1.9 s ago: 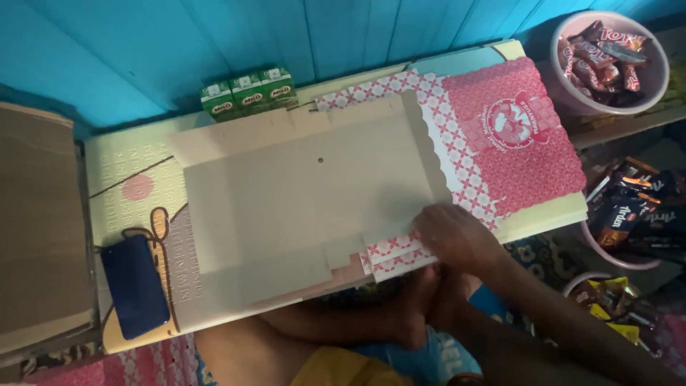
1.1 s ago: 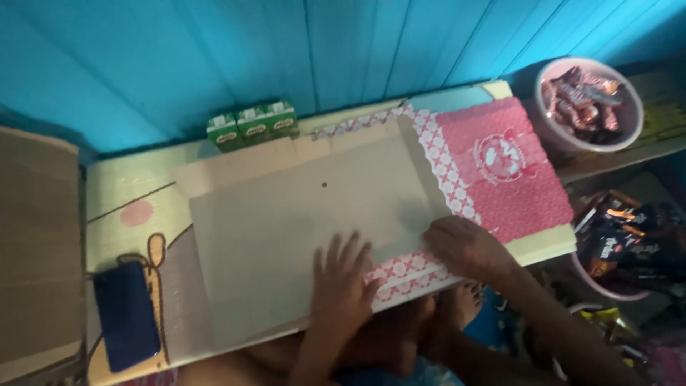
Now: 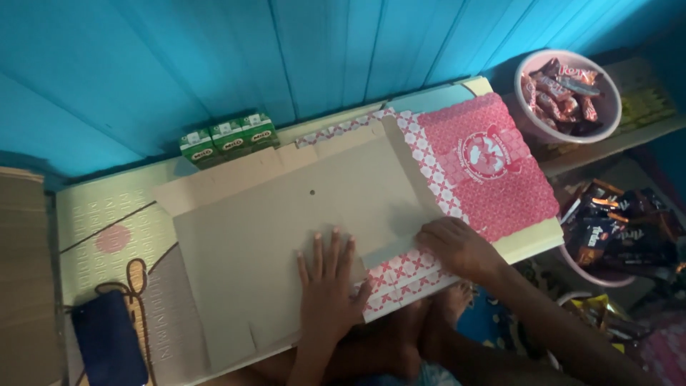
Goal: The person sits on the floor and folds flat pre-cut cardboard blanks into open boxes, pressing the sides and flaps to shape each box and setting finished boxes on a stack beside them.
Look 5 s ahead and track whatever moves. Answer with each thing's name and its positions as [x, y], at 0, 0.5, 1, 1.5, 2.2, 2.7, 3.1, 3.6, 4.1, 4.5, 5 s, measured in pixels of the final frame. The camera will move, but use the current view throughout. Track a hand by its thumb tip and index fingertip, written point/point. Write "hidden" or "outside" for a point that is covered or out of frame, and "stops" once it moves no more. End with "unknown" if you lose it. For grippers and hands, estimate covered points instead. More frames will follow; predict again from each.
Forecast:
right hand: [428, 253]/[421, 237] [426, 251]/[416, 236] [413, 254]/[409, 239] [415, 255]/[406, 244] [404, 262]/[398, 249] [399, 263]/[391, 251] [392, 265]/[386, 251] [391, 268]/[382, 256] [387, 270]/[377, 256] [382, 273]/[372, 258] [374, 273]/[366, 259]

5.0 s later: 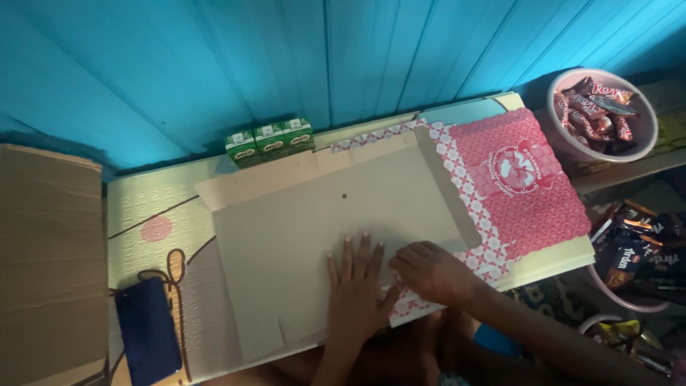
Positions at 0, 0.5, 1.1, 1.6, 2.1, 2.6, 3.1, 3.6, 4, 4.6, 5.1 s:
flat cardboard box blank with pink patterned reverse: [341, 235] [340, 233] [339, 233] [338, 234] [337, 235] [357, 265] [383, 265] [381, 247] [382, 252] [383, 259] [386, 257]
left hand: [400, 287]/[380, 245] [399, 287]/[379, 244] [396, 288]/[378, 246] [395, 288]/[377, 245] [392, 286]/[376, 244] [448, 322]/[420, 278] [461, 206]/[438, 164] [453, 187]/[419, 149] stops
right hand: [401, 278]/[394, 263] [420, 278]/[405, 258] [432, 269]/[422, 253] [443, 263]/[434, 251] [450, 256]/[442, 246] [467, 225]/[458, 211] [481, 210]/[484, 197] [468, 207]/[470, 209] [467, 208]/[471, 206] [464, 204]/[467, 198] [461, 205]/[464, 200]

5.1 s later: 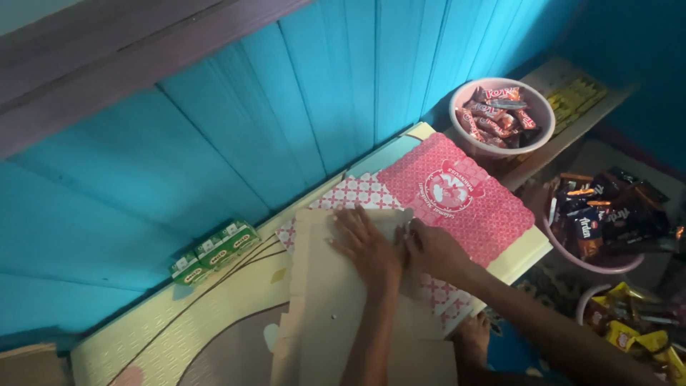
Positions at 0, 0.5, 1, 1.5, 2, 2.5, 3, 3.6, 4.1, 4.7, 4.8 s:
left hand: [398, 228]/[358, 207] [400, 236]/[365, 215] [400, 238]/[366, 215] [400, 239]/[367, 217] [401, 248]/[369, 223] [401, 247]/[370, 225] [399, 252]/[368, 230] [398, 251]/[368, 233] [398, 266]/[369, 237] [397, 258]/[370, 236] [397, 258]/[370, 236]
right hand: [410, 241]/[413, 234] [414, 240]/[420, 237] [413, 243]/[417, 241] [420, 253]/[427, 250] [418, 250]/[425, 249] [418, 250]/[422, 245] [417, 253]/[423, 254] [412, 256]/[416, 254] [415, 259]/[421, 260] [412, 257]/[414, 258] [415, 260]/[420, 261]

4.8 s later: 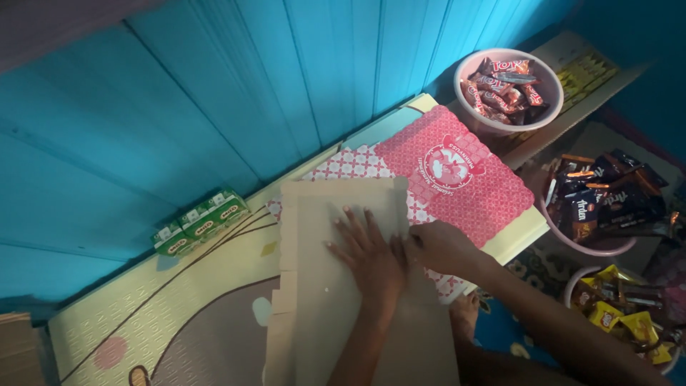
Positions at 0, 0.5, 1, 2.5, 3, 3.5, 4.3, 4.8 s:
flat cardboard box blank with pink patterned reverse: [357, 293] [354, 284] [355, 284] [352, 283] [352, 283] [346, 282] [307, 298] [309, 297]
left hand: [393, 237]/[367, 212] [389, 240]/[363, 213] [392, 238]/[362, 214] [395, 249]/[369, 224] [393, 248]/[367, 223] [391, 253]/[367, 224] [406, 300]/[395, 287] [386, 287]/[386, 283]
right hand: [411, 241]/[416, 242] [414, 233]/[421, 242] [414, 233]/[422, 241] [410, 244]/[414, 246] [414, 245]/[418, 250] [412, 247]/[420, 251] [427, 263]/[414, 251] [421, 258]/[408, 249]

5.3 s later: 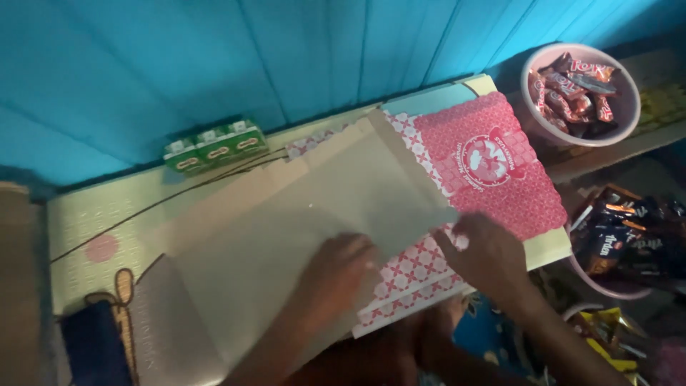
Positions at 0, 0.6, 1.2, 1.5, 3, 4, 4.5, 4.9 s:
flat cardboard box blank with pink patterned reverse: [309, 241] [345, 258] [423, 165] [399, 201] [413, 209] stops
left hand: [366, 268]/[373, 257] [363, 318]/[358, 280] [486, 366]/[483, 326] [397, 327]/[394, 301] [325, 191]/[334, 178] [317, 194]/[316, 189] [305, 198]/[310, 189] [300, 204]/[300, 201]
right hand: [439, 241]/[454, 230] [431, 203]/[432, 212] [453, 52]/[446, 29] [340, 148]/[339, 149] [337, 243]/[338, 194] [332, 242]/[326, 198] [330, 241]/[321, 198] [331, 242]/[320, 200]

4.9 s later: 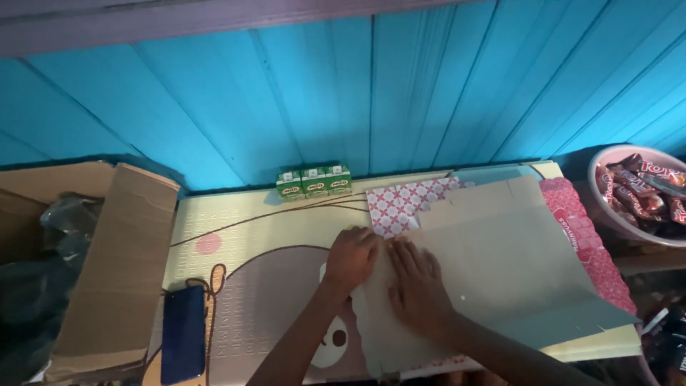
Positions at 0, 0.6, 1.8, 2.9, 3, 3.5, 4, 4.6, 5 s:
flat cardboard box blank with pink patterned reverse: [477, 272] [480, 271] [477, 273] [476, 271] [477, 271] [471, 264] [459, 248] [458, 213] [383, 281]
left hand: [374, 246]/[376, 243] [360, 249]/[366, 240] [390, 242]/[394, 234] [386, 242]/[391, 237] [382, 244]/[385, 239] unknown
right hand: [394, 288]/[392, 246] [385, 286]/[376, 252] [411, 231]/[415, 230] [411, 232]/[412, 230] [410, 233]/[412, 230] [412, 226]/[412, 223] [477, 211]/[467, 182] [578, 208]/[561, 196] [488, 293]/[486, 291]

